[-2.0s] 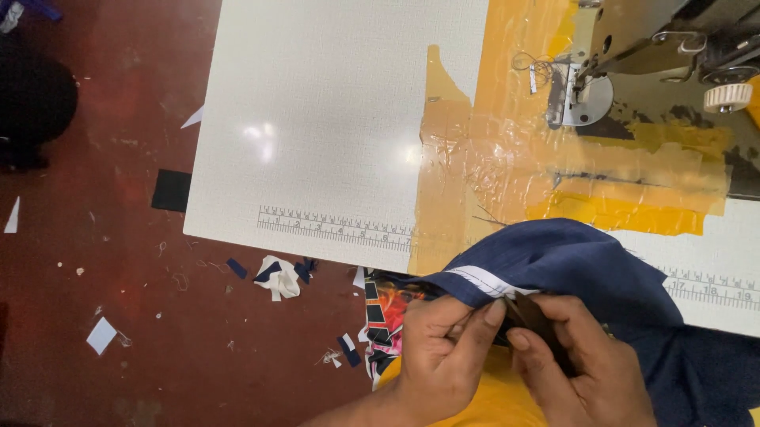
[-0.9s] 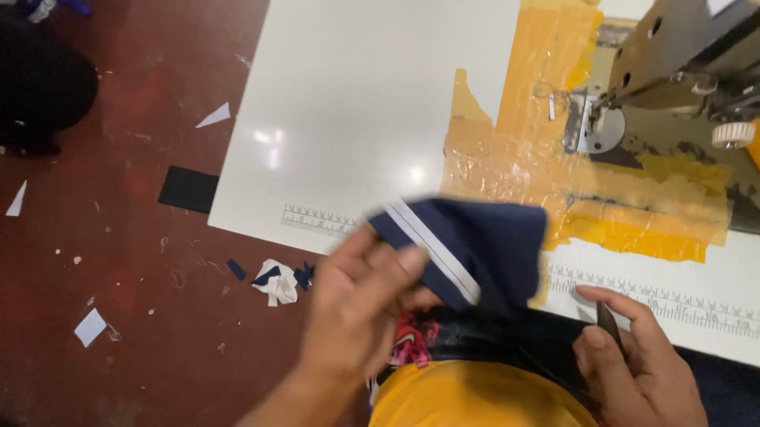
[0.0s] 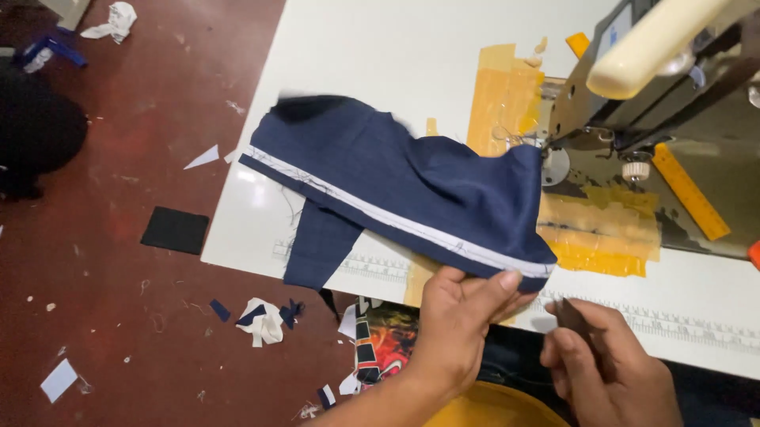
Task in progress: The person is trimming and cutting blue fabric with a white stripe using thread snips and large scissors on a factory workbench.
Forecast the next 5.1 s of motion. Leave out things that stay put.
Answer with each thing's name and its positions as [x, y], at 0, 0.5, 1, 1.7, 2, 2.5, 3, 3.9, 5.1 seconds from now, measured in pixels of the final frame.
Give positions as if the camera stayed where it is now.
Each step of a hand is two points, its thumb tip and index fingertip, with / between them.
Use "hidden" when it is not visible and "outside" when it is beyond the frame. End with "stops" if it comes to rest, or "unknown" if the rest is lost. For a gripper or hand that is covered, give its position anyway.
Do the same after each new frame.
navy fabric with white stripe: [410, 190] [420, 204] [422, 208] [424, 211] [424, 212] [424, 215] [418, 214] [421, 220] [421, 220]
dark thread snips: [574, 323] [556, 335] [553, 341] [550, 345] [548, 346] [550, 343] [549, 345] [560, 339] [544, 351]
left hand: [515, 273]/[515, 271] [529, 316]/[536, 331] [528, 325]/[532, 348] [524, 324]/[513, 360] [522, 329]/[507, 362] [524, 334]/[524, 365] [523, 332]/[520, 333] [526, 340]/[514, 354] [510, 332]/[508, 317]
right hand: [561, 331]/[550, 312] [547, 344]/[539, 322] [542, 350]/[534, 331] [539, 352]/[531, 337] [538, 355]/[528, 339] [540, 347]/[541, 323] [536, 351]/[532, 338] [548, 341]/[554, 318] [535, 363]/[524, 341]

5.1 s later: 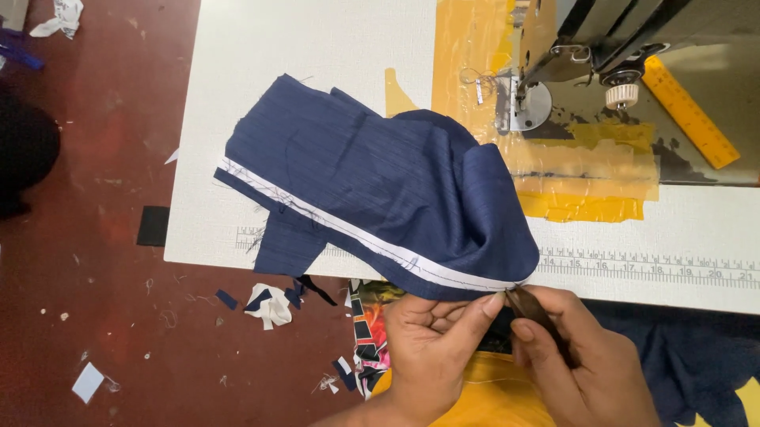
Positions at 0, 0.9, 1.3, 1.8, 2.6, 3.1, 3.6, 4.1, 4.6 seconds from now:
navy fabric with white stripe: [386, 190] [384, 191] [385, 193] [387, 193] [384, 195] [384, 193] [383, 195] [385, 201] [367, 190]
dark thread snips: [534, 314] [532, 308] [529, 312] [530, 312] [523, 311] [522, 313] [516, 309] [501, 307] [520, 291]
left hand: [494, 301]/[491, 285] [478, 290]/[488, 284] [490, 293]/[481, 271] [493, 299]/[487, 286] [491, 304]/[486, 297] [482, 297]/[476, 297] [483, 301]/[478, 310] [474, 304]/[465, 318] [430, 280]/[431, 262]
right hand: [525, 328]/[513, 306] [518, 319]/[510, 303] [521, 325]/[508, 301] [519, 323]/[508, 301] [508, 321]/[500, 304] [509, 324]/[500, 307] [503, 315]/[495, 313] [498, 317]/[493, 290] [512, 298]/[501, 272]

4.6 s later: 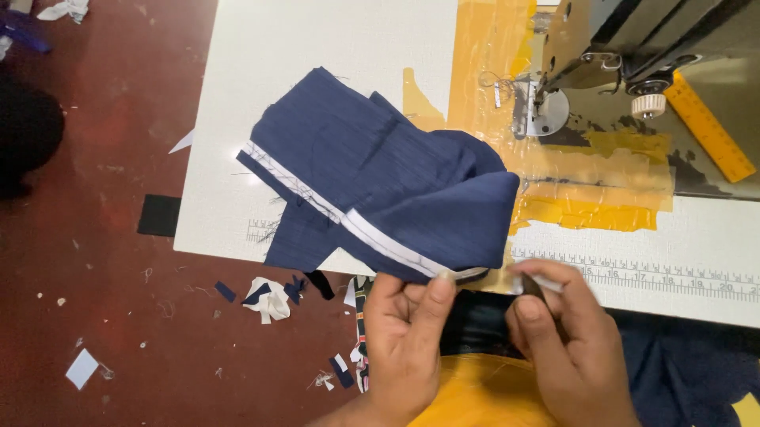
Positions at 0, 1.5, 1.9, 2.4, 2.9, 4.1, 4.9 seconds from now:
navy fabric with white stripe: [386, 187] [457, 209] stops
dark thread snips: [534, 294] [559, 326] [552, 325] [552, 326] [548, 320] [539, 324] [528, 322]
left hand: [446, 279]/[446, 261] [520, 309]/[495, 351] [513, 306]/[511, 334] [514, 308]/[511, 334] [519, 313]/[503, 354] [515, 311]/[513, 343] [498, 311]/[479, 355]
right hand: [527, 301]/[515, 275] [542, 335]/[535, 308] [535, 334]/[525, 307] [533, 337]/[523, 320] [531, 328]/[525, 326] [523, 330]/[516, 317] [510, 332]/[504, 327]

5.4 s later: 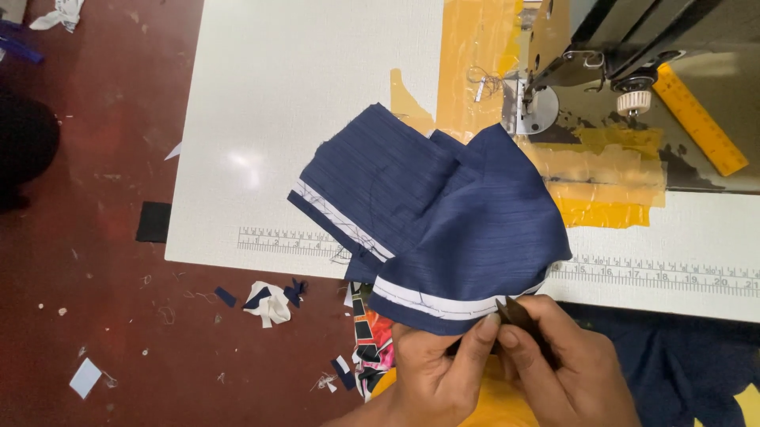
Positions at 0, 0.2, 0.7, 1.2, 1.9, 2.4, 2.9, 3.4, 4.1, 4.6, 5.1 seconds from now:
navy fabric with white stripe: [442, 218] [438, 207] [438, 212] [438, 217] [436, 221] [429, 214] stops
left hand: [490, 319]/[497, 330] [456, 301]/[476, 323] [498, 305]/[498, 300] [501, 311]/[494, 313] [490, 322]/[440, 370] [489, 314]/[488, 323] [486, 311]/[490, 305] [496, 314]/[492, 343] [461, 299]/[470, 281] [491, 309]/[496, 307] [487, 312]/[484, 303]
right hand: [508, 332]/[500, 335] [512, 331]/[500, 323] [515, 330]/[502, 322] [515, 337]/[500, 329] [513, 336]/[502, 324] [509, 333]/[498, 319] [510, 336]/[499, 317] [513, 328]/[504, 340] [515, 333]/[496, 315] [513, 333]/[504, 316] [509, 331]/[496, 317]

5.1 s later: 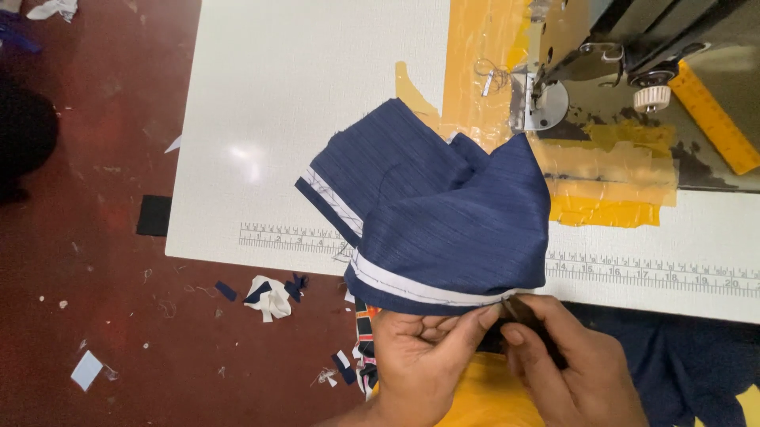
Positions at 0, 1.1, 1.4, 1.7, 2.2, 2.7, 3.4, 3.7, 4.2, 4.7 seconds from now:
dark thread snips: [531, 324] [552, 300] [540, 303] [556, 332] [537, 332] [536, 331] [538, 322] [561, 305] [533, 316] [530, 317]
left hand: [492, 313]/[489, 304] [453, 299]/[445, 280] [501, 304]/[501, 329] [485, 301]/[480, 317] [499, 320]/[502, 322] [500, 319]/[493, 347] [495, 314]/[491, 340] [487, 319]/[469, 280] [496, 308]/[482, 315] [497, 310]/[493, 317]
right hand: [513, 332]/[500, 317] [537, 305]/[540, 243] [528, 314]/[534, 251] [535, 332]/[547, 302] [519, 341]/[509, 333] [518, 341]/[509, 338] [518, 329]/[517, 337] [540, 309]/[531, 300] [521, 326]/[505, 325] [519, 333]/[498, 322]

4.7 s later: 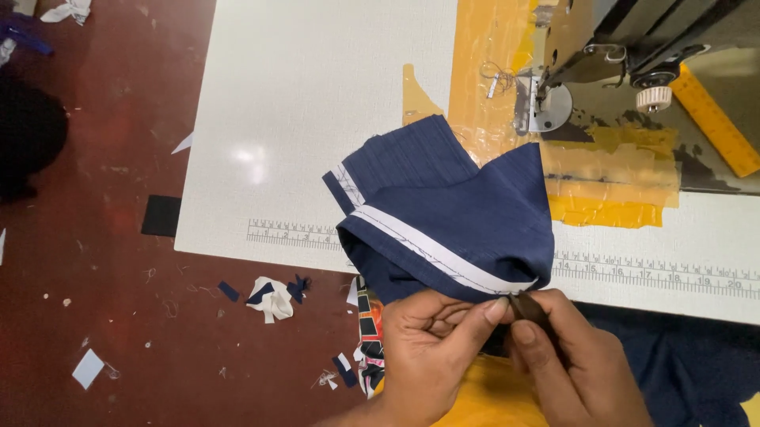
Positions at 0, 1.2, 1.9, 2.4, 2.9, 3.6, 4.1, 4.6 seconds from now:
navy fabric with white stripe: [449, 213] [446, 222] [440, 232] [323, 194] [427, 214] [436, 220] [439, 224] [437, 228]
dark thread snips: [532, 314] [513, 310] [571, 307] [619, 305] [547, 314] [537, 316] [536, 318] [526, 308]
left hand: [499, 306]/[496, 314] [489, 313]/[490, 322] [423, 290]/[438, 276] [185, 160]/[223, 187] [491, 285]/[493, 283] [496, 301]/[497, 290] [496, 307]/[504, 310] [495, 308]/[507, 293]
right hand: [521, 329]/[501, 320] [511, 324]/[511, 296] [533, 288]/[529, 285] [589, 308]/[591, 276] [530, 319]/[515, 302] [521, 329]/[512, 320] [521, 329]/[510, 320] [516, 312]/[520, 283]

